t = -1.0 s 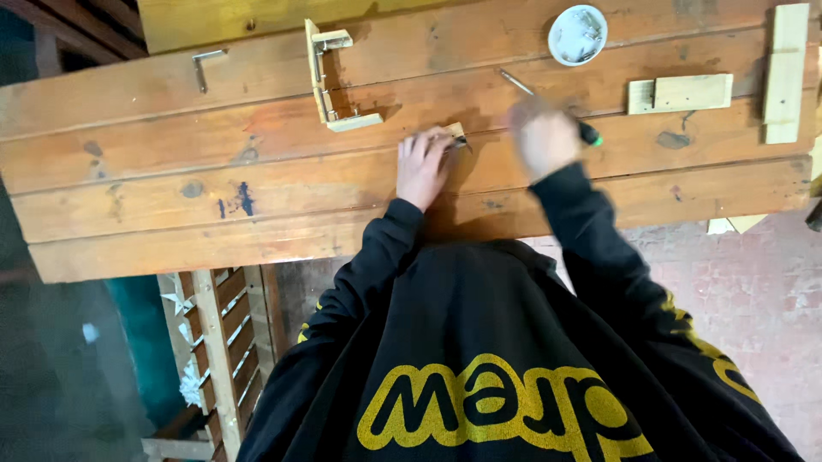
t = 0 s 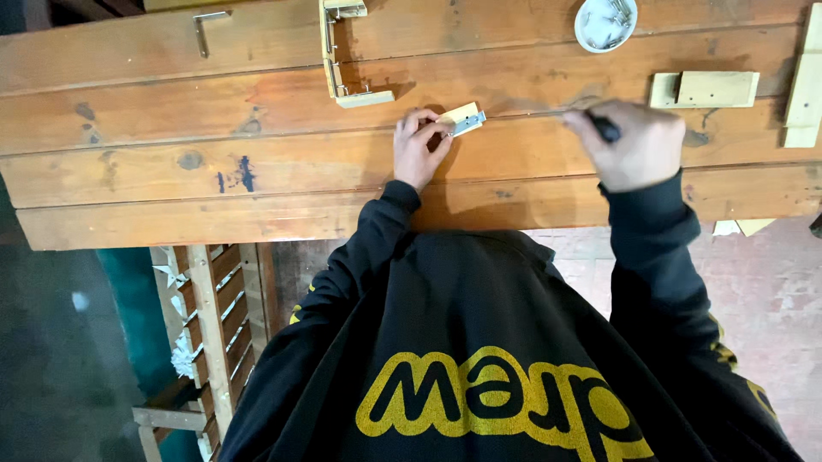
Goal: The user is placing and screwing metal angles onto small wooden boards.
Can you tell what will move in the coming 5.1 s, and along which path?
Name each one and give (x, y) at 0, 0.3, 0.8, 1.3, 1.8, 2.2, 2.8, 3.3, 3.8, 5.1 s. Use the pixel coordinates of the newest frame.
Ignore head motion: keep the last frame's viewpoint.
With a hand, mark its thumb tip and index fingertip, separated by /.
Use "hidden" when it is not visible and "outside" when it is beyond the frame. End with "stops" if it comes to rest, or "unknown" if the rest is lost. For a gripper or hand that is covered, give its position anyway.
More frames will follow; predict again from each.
screwdriver with black and green handle: (584, 119) (507, 140) (501, 142) (506, 142) (509, 139) (508, 136) (481, 125) hidden hidden (470, 113)
right hand: (563, 114)/(584, 119) (510, 136)/(525, 142) (505, 140)/(528, 150) (512, 138)/(530, 147) (515, 132)/(531, 141) (515, 127)/(533, 144) (492, 131)/(493, 133) (454, 140)/(459, 149) (471, 111)/(506, 77) (486, 120)/(464, 117)

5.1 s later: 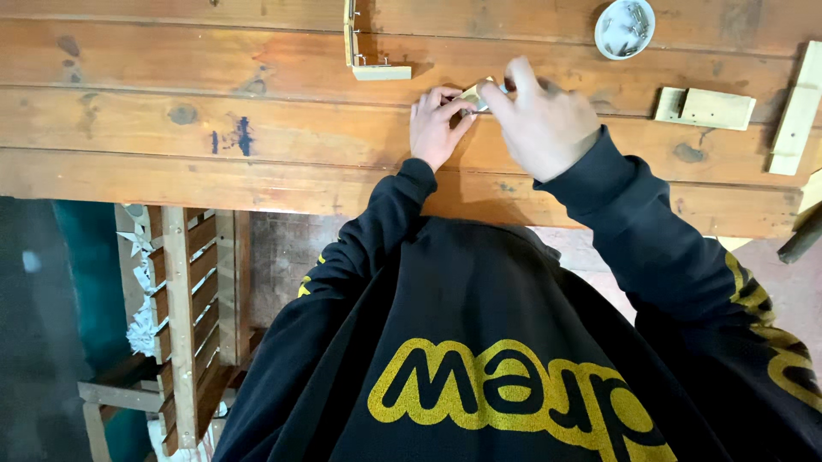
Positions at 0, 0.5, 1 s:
screwdriver with black and green handle: (506, 87) (518, 94) (579, 130)
right hand: (518, 98)/(498, 92) (533, 110)/(515, 102) (576, 155)/(592, 143)

